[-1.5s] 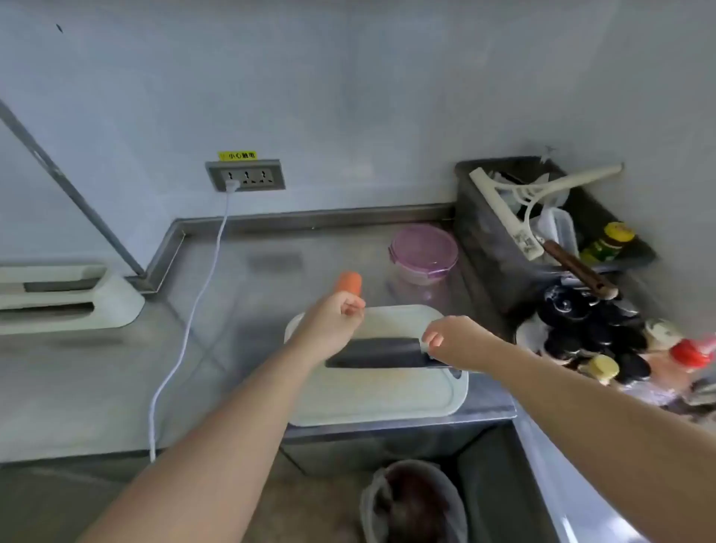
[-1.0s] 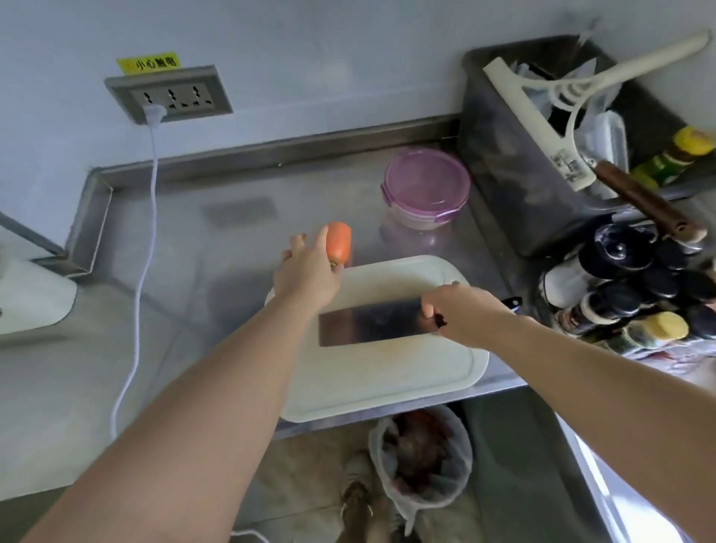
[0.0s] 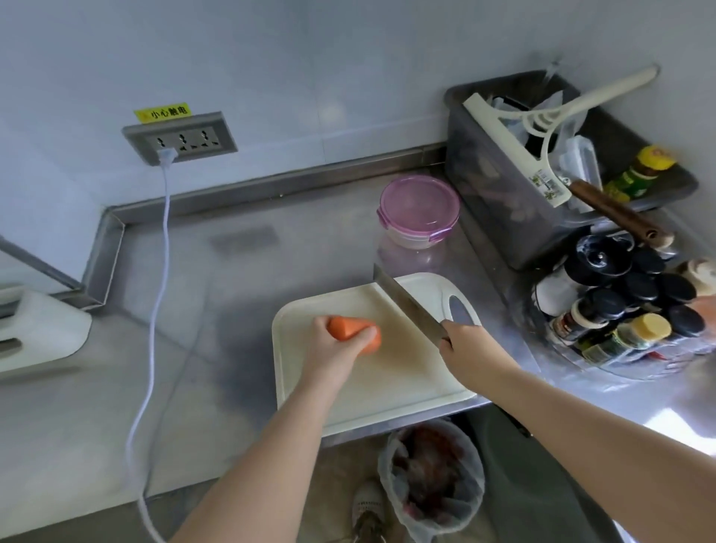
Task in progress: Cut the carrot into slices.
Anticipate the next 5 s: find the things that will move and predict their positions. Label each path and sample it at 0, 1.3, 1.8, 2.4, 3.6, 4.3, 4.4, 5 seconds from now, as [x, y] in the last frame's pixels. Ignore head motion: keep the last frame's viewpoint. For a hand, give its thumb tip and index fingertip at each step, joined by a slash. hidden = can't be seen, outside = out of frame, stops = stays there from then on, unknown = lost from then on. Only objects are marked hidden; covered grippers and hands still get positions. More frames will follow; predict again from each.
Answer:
kitchen knife with black handle: [423, 319] [397, 331] [397, 331] [398, 332] [464, 317] [470, 316] [455, 313] [419, 314]
orange carrot chunk: [354, 333] [371, 345] [376, 344] [373, 342] [388, 341] [386, 339] [378, 336] [369, 326]
round carrot end slice: hidden hidden hidden hidden [464, 298] [491, 290] stops
left hand: [375, 326]/[346, 320] [383, 357]/[362, 327] [385, 355]/[367, 325] [384, 352]/[365, 322] [395, 355]/[385, 313] [392, 353]/[385, 310] [384, 350]/[375, 307] [384, 343]/[363, 307]
right hand: [447, 335]/[444, 341] [441, 371]/[417, 339] [451, 373]/[424, 343] [452, 374]/[439, 365] [497, 347]/[493, 337] [494, 343]/[494, 335] [477, 334]/[472, 332] [440, 334]/[438, 328]

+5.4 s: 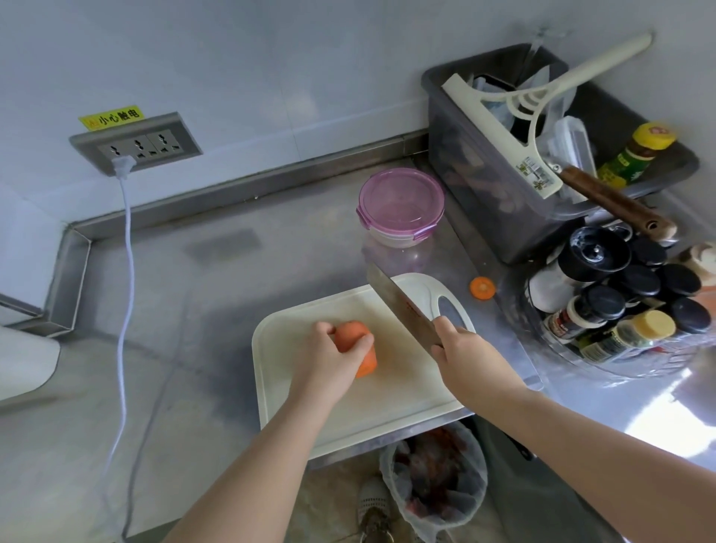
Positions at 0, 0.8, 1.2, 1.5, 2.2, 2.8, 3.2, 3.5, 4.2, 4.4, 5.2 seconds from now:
kitchen knife with black handle: [413, 318] [418, 322] [423, 328] [416, 329] [380, 335] [376, 336] [371, 333] stops
orange carrot chunk: [355, 346] [366, 337] [365, 339] [366, 338] [365, 341] [365, 344] [365, 341] stops
left hand: [369, 332]/[337, 328] [380, 354]/[356, 316] [368, 334]/[353, 316] [360, 338]/[350, 318] [357, 332]/[352, 328] [356, 329]/[355, 330] [356, 328]/[355, 331] [356, 328]/[351, 329] [355, 332]/[349, 329] stops
right hand: [436, 336]/[438, 328] [449, 348]/[445, 328] [459, 357]/[451, 333] [443, 344]/[435, 340] [431, 372]/[404, 353] [411, 361]/[400, 350] [409, 361]/[394, 344] [415, 371]/[394, 336] [406, 373]/[389, 329] stops

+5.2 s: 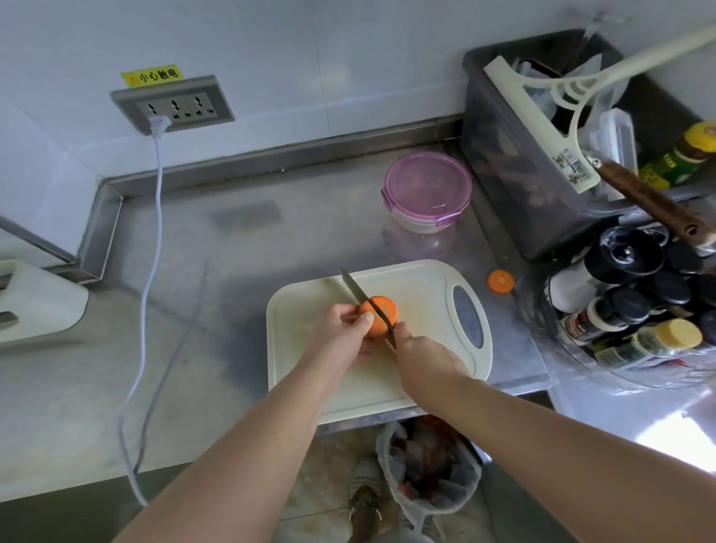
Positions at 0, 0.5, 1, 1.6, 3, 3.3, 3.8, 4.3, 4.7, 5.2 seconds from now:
kitchen knife with black handle: [381, 317] [381, 318] [392, 318] [444, 288] [415, 308] [408, 319] [401, 319] [401, 316] [414, 312] [400, 320]
orange carrot chunk: [378, 316] [378, 316] [350, 330] [397, 302] [387, 335] stops
left hand: [368, 312]/[360, 307] [369, 312]/[361, 306] [343, 321]/[343, 310] [377, 324]/[374, 292] [392, 347]/[389, 326] [394, 342]/[389, 326] [394, 342]/[383, 330] [399, 338]/[385, 326] [399, 336]/[390, 323] [397, 340]/[380, 331]
right hand: [413, 353]/[398, 314] [407, 352]/[397, 313] [412, 335]/[417, 322] [459, 305]/[465, 317] [456, 345]/[445, 335] [454, 358]/[433, 338] [458, 368]/[430, 331] [457, 363]/[431, 330] [451, 344]/[438, 333] [458, 366]/[431, 334]

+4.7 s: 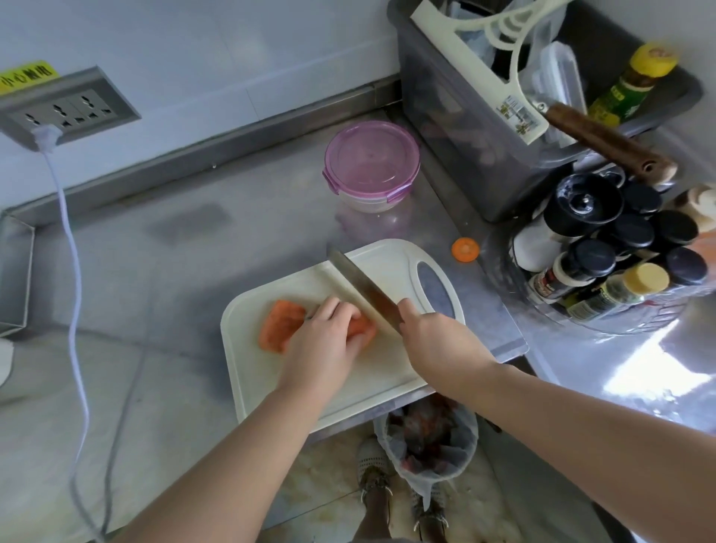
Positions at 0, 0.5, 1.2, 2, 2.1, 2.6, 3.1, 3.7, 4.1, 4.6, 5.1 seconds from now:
kitchen knife with black handle: [378, 301] [364, 314] [364, 313] [376, 308] [372, 302] [359, 315] [355, 313] [375, 299] [357, 316] [353, 316] [369, 315]
left hand: [367, 330]/[355, 317] [365, 333]/[346, 328] [364, 334]/[347, 326] [363, 330]/[352, 322] [366, 329]/[351, 320] [362, 330]/[346, 326] [367, 332]/[343, 331] [358, 329]/[350, 318] [365, 326]/[344, 325] [366, 327]/[341, 329] [356, 330]/[347, 322]
right hand: [421, 329]/[407, 318] [430, 351]/[398, 323] [431, 351]/[395, 324] [421, 337]/[409, 332] [412, 328]/[404, 324] [425, 355]/[394, 326] [417, 353]/[387, 318] [420, 337]/[408, 326] [422, 355]/[391, 325] [416, 356]/[384, 316] [397, 330]/[391, 319]

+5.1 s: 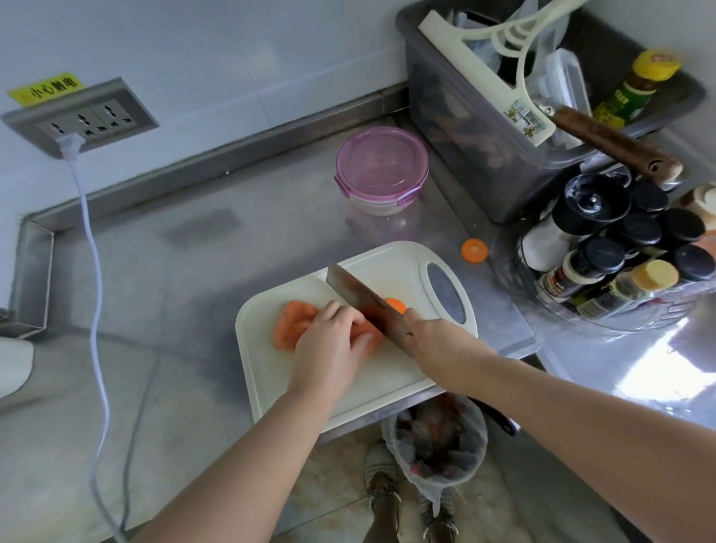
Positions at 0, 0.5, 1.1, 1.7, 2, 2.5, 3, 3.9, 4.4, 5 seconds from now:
kitchen knife with black handle: [381, 315] [375, 317] [365, 316] [381, 307] [369, 316] [359, 319] [365, 318] [360, 321] stops
left hand: [369, 329]/[360, 321] [368, 333]/[357, 324] [376, 329]/[357, 325] [366, 331]/[359, 323] [364, 331]/[354, 326] [369, 329]/[351, 329] [363, 335]/[357, 328] [363, 333]/[349, 329] stops
right hand: [409, 328]/[402, 318] [439, 352]/[409, 323] [436, 357]/[397, 318] [413, 322]/[412, 312] [432, 345]/[400, 314] [426, 355]/[390, 315] [419, 349]/[395, 322] [429, 360]/[392, 326] [425, 357]/[395, 333] [419, 358]/[388, 322]

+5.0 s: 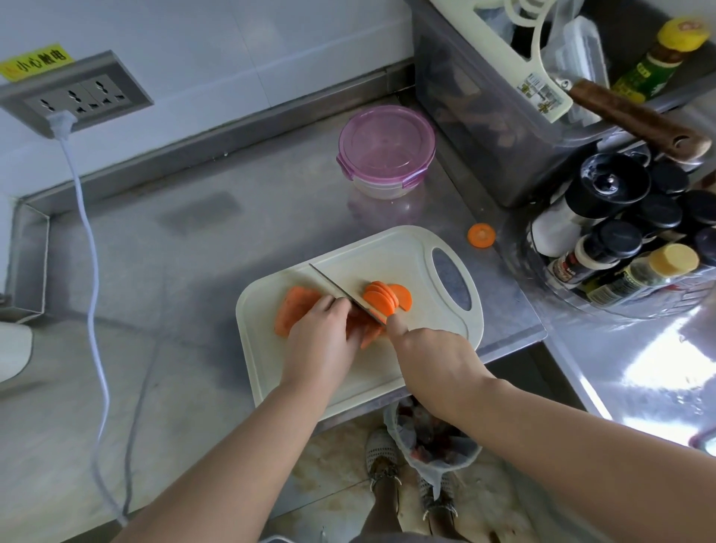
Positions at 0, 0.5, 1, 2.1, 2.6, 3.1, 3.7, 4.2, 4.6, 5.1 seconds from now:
kitchen knife with black handle: [362, 306] [379, 297] [364, 310] [378, 300] [369, 305] [365, 307] [365, 306] [361, 306] [358, 307] [380, 300]
right hand: [423, 346]/[392, 309] [411, 316]/[410, 305] [428, 348]/[398, 322] [421, 328]/[413, 314] [427, 339]/[403, 322] [431, 345]/[401, 318] [419, 337]/[396, 312] [425, 340]/[397, 314] [421, 348]/[388, 312] [406, 316]/[410, 309]

